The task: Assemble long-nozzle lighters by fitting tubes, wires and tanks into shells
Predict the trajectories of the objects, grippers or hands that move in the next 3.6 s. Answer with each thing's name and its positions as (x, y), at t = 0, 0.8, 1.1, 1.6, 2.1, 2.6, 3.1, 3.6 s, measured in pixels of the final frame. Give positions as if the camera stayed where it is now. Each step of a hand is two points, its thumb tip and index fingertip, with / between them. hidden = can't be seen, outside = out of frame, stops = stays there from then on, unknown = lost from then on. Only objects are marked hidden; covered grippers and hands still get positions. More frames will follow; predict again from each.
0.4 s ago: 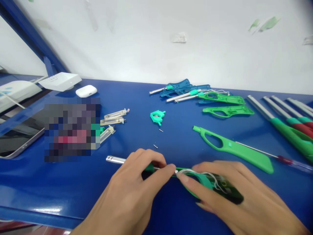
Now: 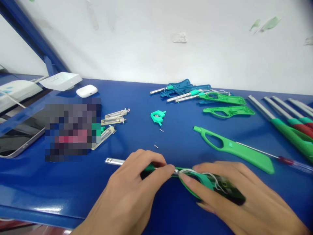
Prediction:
green lighter shell with tank and wires: (205, 183) (204, 182) (205, 182) (207, 183) (207, 183) (206, 183) (209, 184) (212, 184)
left hand: (146, 170)/(174, 172) (148, 167)/(174, 173) (162, 167)/(173, 167) (155, 166)/(172, 171) (143, 171)/(172, 168) (146, 174)/(169, 174) (143, 176)/(169, 169) (160, 174)/(181, 169)
right hand: (203, 201)/(178, 182) (201, 199)/(178, 178) (212, 204)/(190, 182) (211, 197)/(187, 179) (212, 194)/(186, 178) (211, 197)/(194, 172) (213, 198)/(195, 179) (212, 192)/(201, 179)

